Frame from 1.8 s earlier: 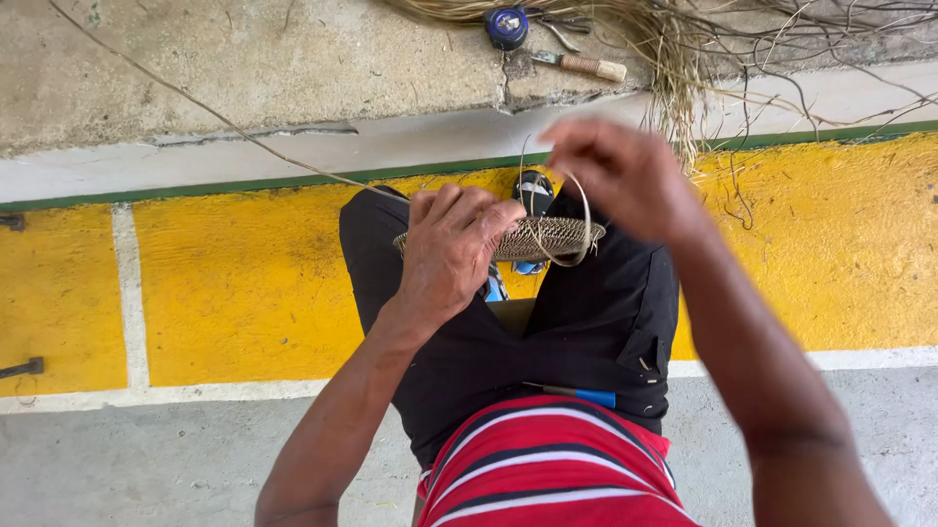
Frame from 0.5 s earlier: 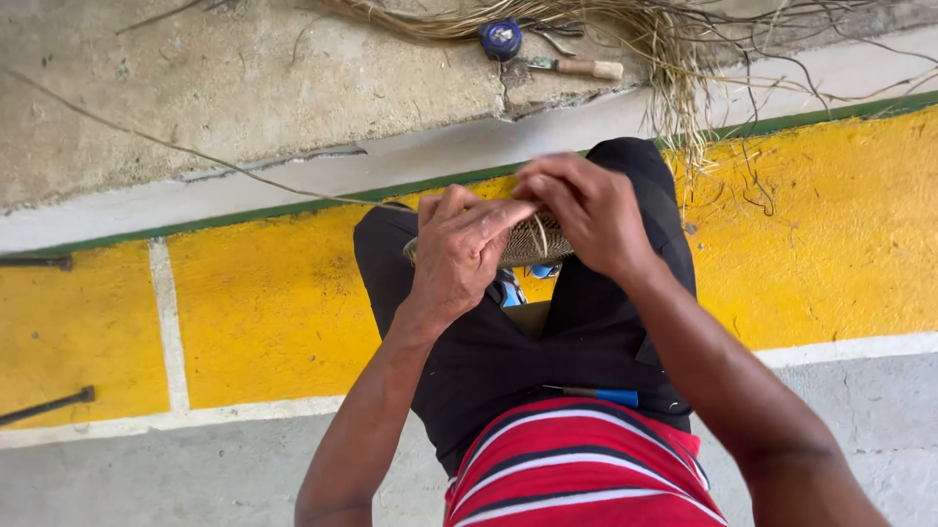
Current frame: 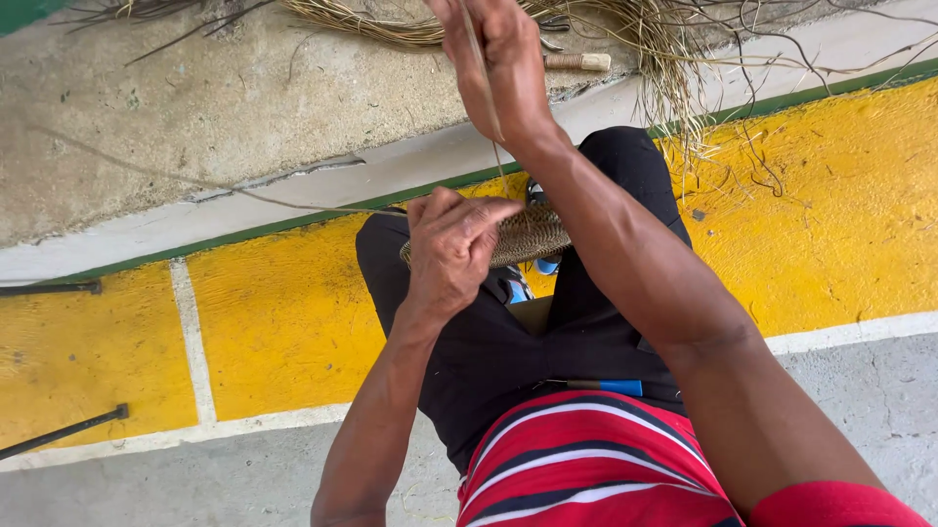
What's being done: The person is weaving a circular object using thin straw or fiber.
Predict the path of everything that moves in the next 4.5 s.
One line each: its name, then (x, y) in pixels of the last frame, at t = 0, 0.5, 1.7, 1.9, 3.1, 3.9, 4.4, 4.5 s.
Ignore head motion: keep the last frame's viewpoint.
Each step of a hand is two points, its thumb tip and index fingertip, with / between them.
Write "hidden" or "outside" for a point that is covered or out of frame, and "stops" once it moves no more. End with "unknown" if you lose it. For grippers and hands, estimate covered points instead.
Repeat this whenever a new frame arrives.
round woven straw tray: (507, 239) (502, 234) (494, 250) (495, 250) (494, 250) (443, 245) stops
wooden-handled knife: (572, 62) (572, 62) (572, 62) (572, 62) (572, 62) (572, 62) (523, 70) (531, 44)
thin pale weaving strand: (491, 110) hidden (562, 126) (559, 133) (539, 104) (438, 190) (388, 233) (448, 216)
left hand: (499, 220)/(518, 204) (492, 216)/(502, 193) (488, 223)/(503, 191) (491, 222)/(504, 193) (500, 212)/(495, 204) (431, 162)/(449, 134) (310, 195)/(331, 202) (423, 213)/(431, 220)

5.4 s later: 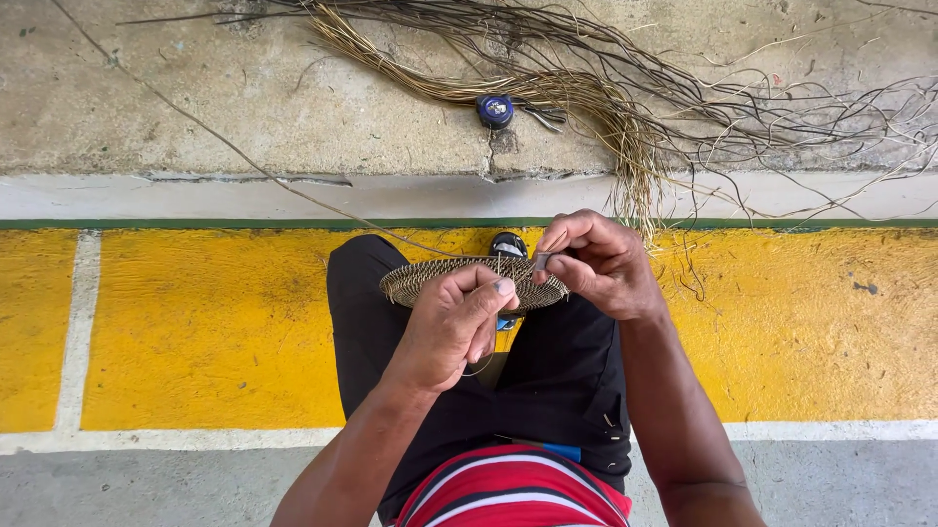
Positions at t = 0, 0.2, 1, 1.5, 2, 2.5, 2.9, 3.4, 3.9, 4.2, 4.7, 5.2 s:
round woven straw tray: (472, 274) (472, 274) (472, 274) (472, 274) (472, 274) (472, 274) (490, 292) (507, 292) (522, 300) (529, 303) (539, 310) (520, 304)
wooden-handled knife: (545, 259) (547, 257) (554, 266) (610, 276) (578, 309) (587, 158) (571, 149) stops
blue-handled awl: (548, 448) (548, 448) (548, 448) (548, 448) (548, 448) (548, 448) (548, 448) (548, 448) (548, 448) (542, 463) (541, 412) (555, 350)
thin pale weaving strand: (522, 274) (524, 274) (530, 282) (510, 271) (522, 284) (510, 265) (498, 274) (535, 232) (558, 255) stops
left hand: (504, 285)/(507, 305) (506, 289)/(509, 307) (504, 295)/(507, 315) (488, 288)/(491, 304) (502, 305)/(495, 315) (468, 329)/(475, 331) (450, 239)/(466, 234) (230, 183)/(246, 152) (510, 237)/(499, 233) (511, 234)/(505, 230) (525, 281)/(507, 255) (528, 297)/(513, 268)
right hand: (552, 267)/(547, 248) (554, 263)/(551, 246) (565, 262)/(561, 252) (606, 245)/(602, 221) (550, 262)/(542, 259) (538, 150)/(533, 142) (535, 259)/(519, 241) (537, 238)/(531, 229) (552, 427)/(550, 415) (547, 464)/(545, 455) (550, 444)/(551, 423) (545, 326)/(537, 290)

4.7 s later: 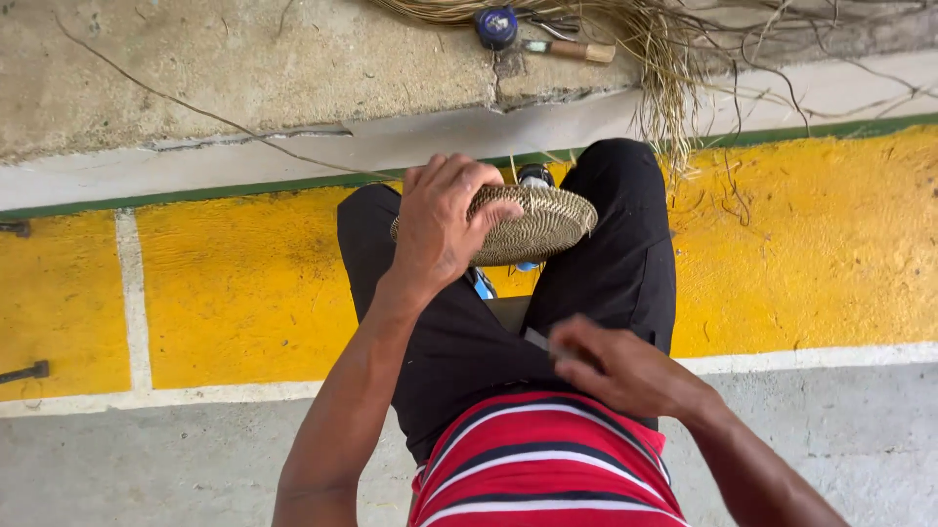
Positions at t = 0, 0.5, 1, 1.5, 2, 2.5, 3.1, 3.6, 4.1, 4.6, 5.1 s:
round woven straw tray: (510, 228) (479, 220) (479, 215) (478, 216) (471, 224) (460, 221) (449, 221) (459, 221) (436, 222) (418, 233) (416, 242)
blue-handled awl: (545, 343) (549, 277) (547, 282) (542, 277) (531, 278) (535, 283) (527, 279) (526, 270) (504, 245) (498, 247) (510, 262)
left hand: (519, 207)/(497, 181) (523, 224)/(502, 193) (520, 230)/(507, 202) (517, 229)/(500, 201) (509, 231)/(503, 198) (510, 223)/(498, 190) (510, 222)/(495, 190) (506, 224)/(498, 191) (508, 227)/(495, 195) (503, 224)/(483, 190) (505, 224)/(485, 188)
right hand: (561, 374)/(562, 353) (542, 253)/(534, 216) (543, 249)/(531, 231) (536, 253)/(524, 224) (528, 255)/(514, 217) (530, 247)/(512, 214) (525, 244)/(506, 210) (521, 237)/(506, 214) (515, 245)/(502, 211) (510, 250)/(499, 213) (527, 264)/(515, 232)

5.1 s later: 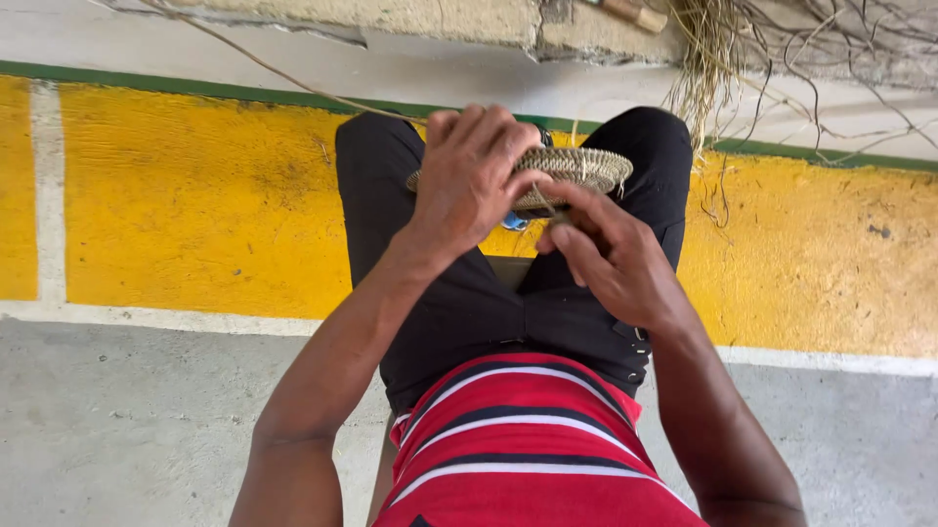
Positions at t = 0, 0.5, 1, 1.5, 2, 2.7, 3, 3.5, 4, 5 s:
round woven straw tray: (531, 176) (550, 175) (530, 192) (520, 203) (513, 205) (512, 202) (545, 199) (542, 167) (535, 172) (534, 170)
blue-handled awl: (561, 224) (585, 352) (598, 358) stops
thin pale weaving strand: (576, 135) (576, 135) (576, 135) (576, 135) (576, 135) (576, 135) (622, 207) (615, 93) (623, 75) (682, 126)
left hand: (541, 184)/(534, 140) (541, 162)/(533, 152) (523, 191)/(512, 169) (518, 215)/(494, 198) (529, 215)/(489, 203) (518, 212)/(487, 197) (539, 192)/(546, 178) (552, 121)/(552, 121) (539, 118)/(578, 103) (537, 129)/(576, 113)
right hand: (563, 230)/(553, 194) (589, 353)/(587, 341) (572, 193)/(577, 176) (570, 227)/(558, 210) (564, 224)/(555, 207) (560, 221)/(562, 197) (568, 203)/(581, 172) (598, 67)/(594, 75) (926, 53)/outside (572, 157)/(576, 134)

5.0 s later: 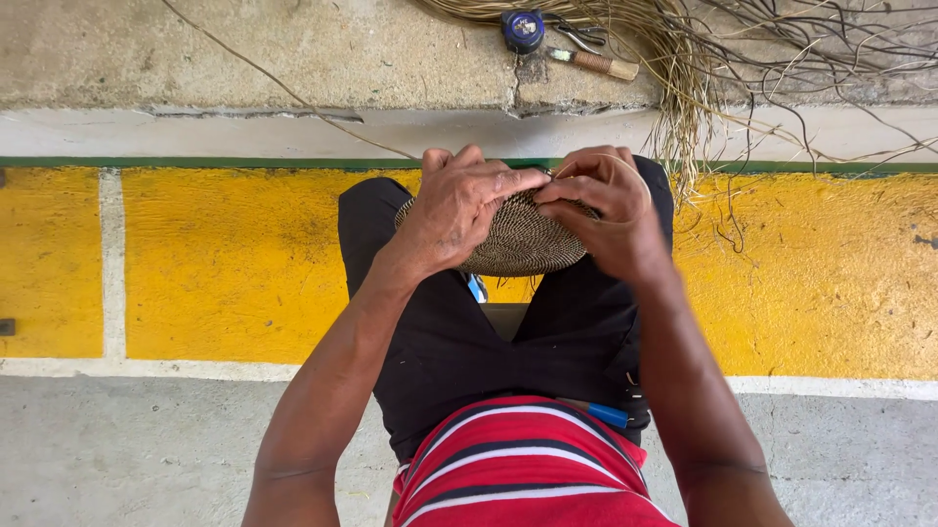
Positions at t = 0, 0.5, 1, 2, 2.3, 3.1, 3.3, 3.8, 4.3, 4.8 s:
thin pale weaving strand: (639, 181) (580, 279) (562, 221) (557, 151) (555, 122) (613, 172) (589, 257) (531, 113) (544, 161) (526, 127)
left hand: (510, 193)/(543, 177) (511, 206)/(553, 193) (520, 198)/(552, 182) (511, 186)/(533, 167) (500, 189)/(533, 172) (506, 194)/(536, 174) (510, 199)/(542, 185) (513, 200)/(543, 187) (515, 194)/(542, 187) (504, 181)/(520, 159)
right hand: (545, 216)/(543, 197) (542, 188)/(535, 182) (569, 160)/(555, 159) unknown

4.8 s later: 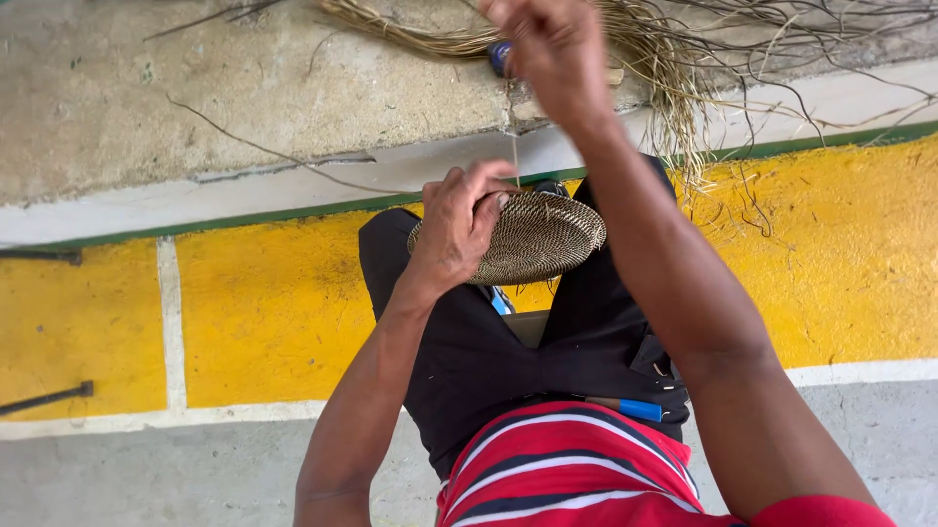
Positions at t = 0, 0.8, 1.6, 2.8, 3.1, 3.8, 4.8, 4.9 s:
thin pale weaving strand: (514, 143) (570, 132) (523, 137) (517, 142) (542, 114) (562, 185) (510, 192) (523, 208)
right hand: (505, 9)/(501, 32) (548, 205)/(550, 199) (538, 86)/(531, 92) (599, 38)/(574, 43) (539, 192)/(547, 168) (531, 215)/(524, 200) (527, 150)/(510, 140) (527, 167)/(514, 167)

